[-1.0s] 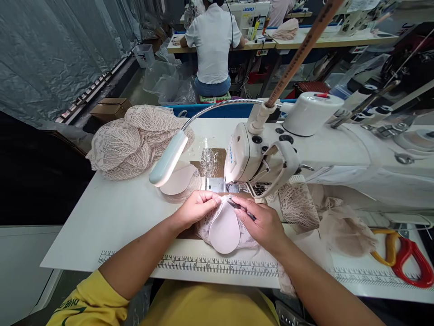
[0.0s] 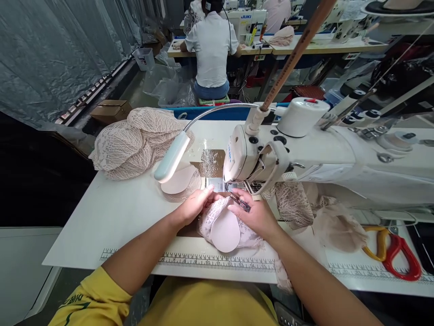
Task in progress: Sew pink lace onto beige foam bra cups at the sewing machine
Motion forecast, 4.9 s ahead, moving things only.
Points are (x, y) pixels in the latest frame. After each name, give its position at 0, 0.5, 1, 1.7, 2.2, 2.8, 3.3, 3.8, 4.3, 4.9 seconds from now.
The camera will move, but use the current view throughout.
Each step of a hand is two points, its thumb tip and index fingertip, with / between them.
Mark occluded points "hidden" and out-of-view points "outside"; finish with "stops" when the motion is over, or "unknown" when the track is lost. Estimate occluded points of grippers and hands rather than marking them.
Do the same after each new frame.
black thread snips: (240, 203) (245, 206) (244, 211) (236, 211) (228, 212) (228, 215) (213, 236) (233, 202) (222, 200) (222, 196)
foam bra cup with pink lace: (226, 228) (223, 227) (219, 234) (219, 235) (219, 253) (221, 253) (215, 250) (236, 250) stops
foam bra cup with pink lace: (180, 181) (180, 181) (180, 181) (180, 181) (180, 181) (180, 181) (183, 179) (191, 214) (190, 223) (193, 224)
left hand: (215, 186)/(225, 203) (203, 201)/(201, 201) (197, 194)/(196, 192) (203, 212)/(194, 215) (221, 218)/(215, 219) (219, 217)/(212, 219) (198, 179)/(196, 165) (196, 190)/(196, 191) (193, 206)/(195, 200) (205, 204)/(206, 203)
right hand: (232, 204)/(230, 196) (238, 208)/(237, 208) (235, 213)/(243, 221) (233, 212)/(229, 212) (218, 213)/(222, 214) (222, 217)/(216, 212) (219, 233)/(212, 236) (224, 205)/(220, 197) (212, 204)/(216, 204) (212, 199)/(211, 196)

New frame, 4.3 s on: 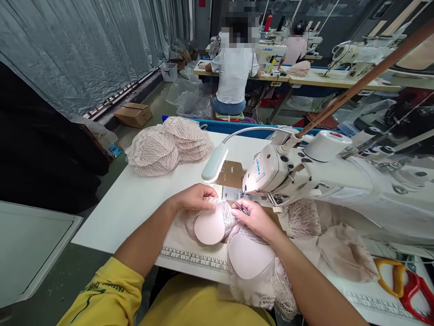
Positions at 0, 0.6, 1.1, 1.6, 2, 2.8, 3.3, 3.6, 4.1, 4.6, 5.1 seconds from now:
black thread snips: (241, 208) (241, 204) (238, 207) (235, 206) (239, 205) (251, 212) (246, 211) (243, 212) (242, 214) (261, 223) (275, 235)
foam bra cup with pink lace: (210, 225) (213, 225) (213, 224) (215, 229) (219, 227) (223, 224) (221, 229) (221, 230) (220, 232) (220, 232) (216, 233)
left hand: (216, 209)/(217, 204) (227, 209)/(226, 208) (231, 207)/(231, 207) (234, 210)/(229, 215) (216, 181)/(218, 197) (227, 207)/(228, 193) (238, 213)/(233, 214) (238, 214)/(232, 216) (237, 217)/(231, 218) (235, 214)/(234, 216) (221, 216)/(213, 217)
right hand: (232, 210)/(234, 211) (233, 205)/(230, 203) (234, 210)/(229, 203) (231, 210)/(228, 203) (232, 207)/(234, 211) (242, 211)/(240, 214) (246, 211)/(238, 207) (241, 214)/(236, 211) (239, 215)/(235, 213) (251, 225)/(250, 220) (267, 240)/(277, 246)

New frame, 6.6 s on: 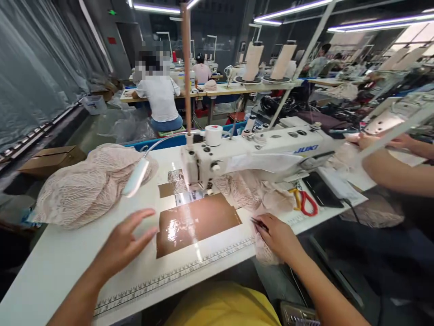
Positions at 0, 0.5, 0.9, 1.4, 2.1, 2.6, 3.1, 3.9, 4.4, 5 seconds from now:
black thread snips: (260, 225) (262, 284) (229, 253) (172, 249) (231, 219) (245, 214) stops
foam bra cup with pink lace: (266, 246) outside outside outside outside (186, 311) (190, 319) outside (196, 281) (196, 263)
foam bra cup with pink lace: (278, 199) (278, 199) (183, 240) (124, 269) (124, 269) (155, 249) (74, 280) (81, 265) stops
left hand: (154, 229)/(156, 214) (262, 257)/(254, 262) (149, 275)/(156, 268) (151, 293)/(161, 279) (153, 302)/(165, 290) (172, 257)/(176, 238) (142, 274)/(135, 240) outside/(195, 264) (187, 293)/(197, 267) (189, 260)/(185, 259)
right hand: (256, 225)/(254, 220) (264, 298)/(264, 308) (230, 276)/(222, 279) (163, 280)/(159, 271) (216, 237)/(213, 228) (201, 283)/(193, 268) unknown

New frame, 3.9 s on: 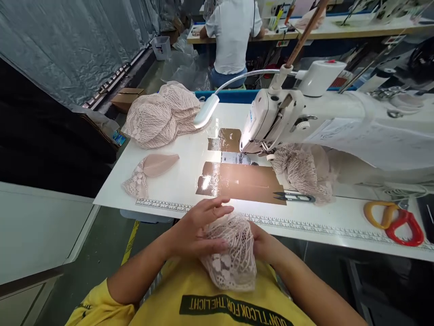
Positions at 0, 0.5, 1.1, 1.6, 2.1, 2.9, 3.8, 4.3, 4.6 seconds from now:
foam bra cup with pink lace: (231, 251) (234, 226) (236, 215) (229, 206) (226, 195) (225, 208) (228, 209) (230, 205) (225, 200)
left hand: (226, 252)/(236, 210) (226, 224)/(235, 213) (231, 204)/(225, 202) (236, 201)/(231, 204) (232, 201)/(234, 188) (226, 209)/(224, 205) (233, 196)/(228, 199) (235, 190)/(231, 195) (229, 179)/(221, 185)
right hand: (228, 244)/(224, 246) (242, 223)/(231, 192) (245, 208)/(234, 184) (248, 193)/(244, 208) (237, 188)/(249, 203) (232, 196)/(234, 203) (234, 191)/(239, 200) (237, 187)/(241, 195) (239, 183)/(239, 189)

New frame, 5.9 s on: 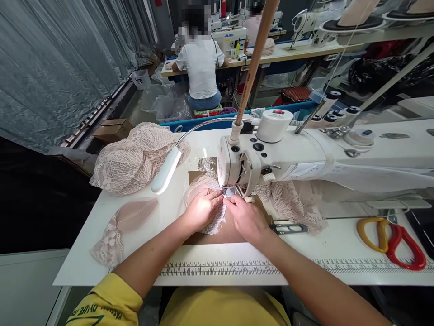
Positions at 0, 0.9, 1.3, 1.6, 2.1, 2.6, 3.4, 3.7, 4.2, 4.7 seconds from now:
foam bra cup with pink lace: (205, 199) (203, 198) (176, 221) (176, 221) (174, 221) (137, 225) stops
foam bra cup with pink lace: (122, 229) (122, 229) (122, 233) (119, 262) (224, 309) (225, 311) (209, 321) (207, 308) (201, 298) (205, 306)
left hand: (221, 203)/(226, 198) (214, 203)/(217, 190) (137, 211)/(136, 203) (107, 249)/(111, 255) (182, 238)/(182, 222) outside/(201, 254) outside/(207, 260) (202, 289)/(208, 284) (192, 274)/(197, 282) (191, 276)/(199, 297)
right hand: (235, 208)/(225, 202) (232, 208)/(222, 199) (227, 212)/(221, 204) (217, 250)/(212, 220) (257, 281)/(239, 260) outside/(219, 310) (221, 314)/(214, 311) (222, 271)/(218, 255) (249, 248)/(240, 232) (227, 298)/(221, 298)

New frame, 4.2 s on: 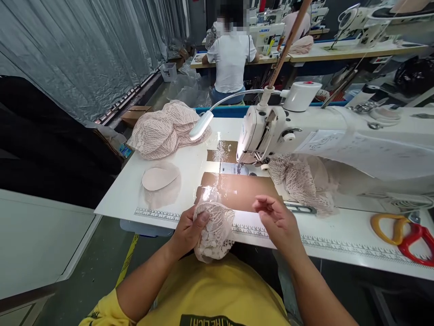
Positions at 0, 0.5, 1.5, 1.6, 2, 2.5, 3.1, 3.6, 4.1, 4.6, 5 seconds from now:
foam bra cup with pink lace: (213, 230) (216, 234) (224, 222) (224, 216) (226, 218) (228, 210) (231, 209) (190, 173) (219, 174) (219, 176) (220, 170)
left hand: (207, 213)/(209, 223) (206, 214)/(209, 235) (226, 234)/(232, 215) unknown
right hand: (257, 210)/(251, 197) (236, 228)/(230, 232) (235, 206)/(243, 218) (242, 203)/(247, 210) (225, 213)/(227, 216) (236, 196)/(240, 204) (239, 194)/(244, 203) (261, 184)/(260, 189) (248, 184)/(237, 185) (247, 185)/(237, 180) (247, 184)/(237, 177)

